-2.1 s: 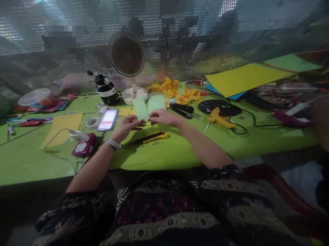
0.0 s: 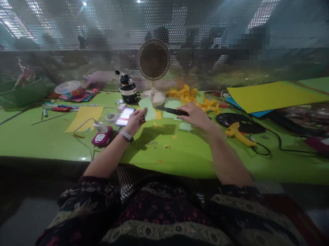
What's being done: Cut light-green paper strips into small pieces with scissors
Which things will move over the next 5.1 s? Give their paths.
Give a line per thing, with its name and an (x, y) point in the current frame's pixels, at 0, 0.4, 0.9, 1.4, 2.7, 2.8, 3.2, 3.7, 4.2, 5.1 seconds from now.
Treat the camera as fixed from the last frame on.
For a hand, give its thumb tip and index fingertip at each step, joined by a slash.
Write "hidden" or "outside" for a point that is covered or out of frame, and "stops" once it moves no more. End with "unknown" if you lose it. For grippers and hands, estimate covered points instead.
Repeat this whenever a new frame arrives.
yellow and black utility knife: (177, 112) (177, 114) (178, 115) (178, 117) (181, 113) (179, 118) (168, 128) (169, 119) (179, 115) (176, 121)
light-green paper strip: (148, 109) (147, 108) (146, 108) (148, 110) (150, 130) (152, 129) (155, 129) (156, 119) (149, 112) (152, 114)
left hand: (146, 108)/(144, 113) (146, 108)/(143, 112) (146, 108)/(143, 111) (148, 109)/(145, 114) (153, 121)/(153, 110) (154, 119)/(153, 108) (155, 117)/(153, 107) (157, 118)/(154, 120) (150, 111)/(148, 112) (153, 113)/(150, 115)
right hand: (177, 117)/(175, 111) (178, 119)/(174, 114) (179, 120)/(175, 116) (177, 121)/(173, 117) (175, 114)/(175, 112) (170, 114)/(172, 113) (156, 130)/(162, 128) (157, 125)/(165, 124) (172, 113)/(182, 121) (166, 120)/(175, 122)

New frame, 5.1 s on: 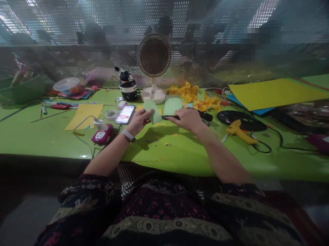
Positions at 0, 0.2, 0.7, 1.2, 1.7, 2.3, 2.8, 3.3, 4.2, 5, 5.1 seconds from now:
yellow and black utility knife: (176, 118) (176, 118) (176, 119) (175, 120) (174, 121) (172, 123) (167, 138) (168, 144) stops
light-green paper strip: (153, 111) (152, 111) (153, 112) (152, 111) (153, 112) (153, 113) (152, 114) (157, 118) (159, 116) stops
right hand: (167, 117)/(175, 119) (167, 118)/(176, 119) (165, 119)/(174, 120) (166, 120)/(174, 121) (164, 121)/(173, 124) (163, 123)/(172, 128) (158, 134)/(166, 133) (166, 119)/(161, 119) (161, 115)/(165, 120) stops

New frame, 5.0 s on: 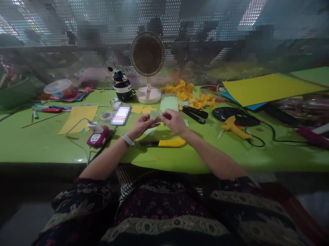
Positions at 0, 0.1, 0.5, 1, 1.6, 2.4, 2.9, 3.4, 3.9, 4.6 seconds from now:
left hand: (158, 120)/(157, 118) (158, 120)/(157, 118) (158, 120)/(158, 118) (158, 120)/(159, 117) (160, 121)/(159, 119) (159, 122)/(157, 124) (157, 119)/(155, 122) (156, 122)/(154, 124) (155, 120)/(152, 122) (155, 119)/(151, 122)

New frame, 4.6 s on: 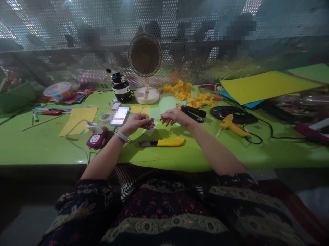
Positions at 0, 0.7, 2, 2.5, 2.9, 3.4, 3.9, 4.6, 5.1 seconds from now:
yellow and black utility knife: (163, 143) (162, 142) (181, 119) (179, 121) (178, 122) (171, 121) (170, 122) (169, 123) (165, 125)
light-green paper strip: (155, 114) (146, 109) (145, 113) (147, 114) (150, 115) stops
left hand: (153, 119)/(150, 122) (145, 108)/(143, 112) (145, 111)/(140, 116) (147, 113)/(142, 116) (149, 114)/(146, 117) stops
right hand: (159, 119)/(162, 121) (161, 149)/(161, 141) (174, 117)/(171, 119) (172, 120)/(169, 122) (169, 119)/(169, 123) (163, 121)/(165, 124) (164, 122)/(163, 124) (162, 123)/(160, 124) (161, 127)/(160, 129)

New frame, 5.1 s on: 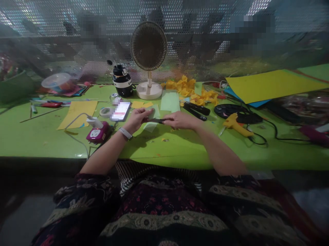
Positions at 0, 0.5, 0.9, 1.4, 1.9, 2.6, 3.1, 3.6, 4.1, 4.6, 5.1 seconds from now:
yellow and black utility knife: (167, 122) (164, 142) stops
light-green paper strip: (154, 111) (156, 117) (182, 115) hidden hidden hidden hidden hidden hidden hidden hidden
light-green paper strip: (151, 127) (151, 127) (151, 127) (152, 124) (150, 118) (154, 120) (155, 113) (157, 111) stops
left hand: (153, 109)/(148, 114) (157, 114)/(150, 117) (159, 116)/(157, 119) (150, 117)/(148, 117) (153, 123)/(149, 117) (156, 114)/(154, 116) (157, 116)/(158, 114) (157, 113)/(158, 112) (159, 117)/(158, 107) (159, 116)/(154, 115) (161, 117)/(160, 112)
right hand: (163, 124)/(161, 126) (156, 125)/(163, 124) (174, 111)/(176, 113) (163, 114)/(166, 114) (153, 120)/(157, 118) (161, 110)/(157, 107) (158, 117)/(159, 118) (159, 116)/(162, 118) (160, 117)/(162, 118) (160, 114)/(163, 117) (162, 112)/(166, 112)

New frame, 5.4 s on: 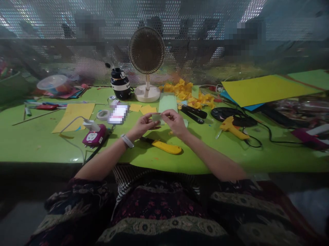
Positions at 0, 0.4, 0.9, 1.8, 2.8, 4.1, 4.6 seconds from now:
yellow and black utility knife: (162, 146) (162, 146) (162, 146) (162, 146) (162, 146) (177, 117) (178, 119)
light-green paper strip: (157, 118) (158, 120) (157, 119) (157, 117) (157, 119) (144, 107) (146, 108)
left hand: (160, 123)/(160, 116) (162, 127)/(158, 128) (162, 125)/(159, 128) (157, 124)/(154, 126) (158, 121)/(153, 123) (146, 109)/(145, 111) (148, 111)/(146, 113)
right hand: (160, 115)/(162, 117) (159, 116)/(162, 118) (156, 121)/(161, 124) (161, 121)/(163, 123) (160, 126)/(162, 127) (172, 115)/(173, 117) (170, 117)/(174, 120)

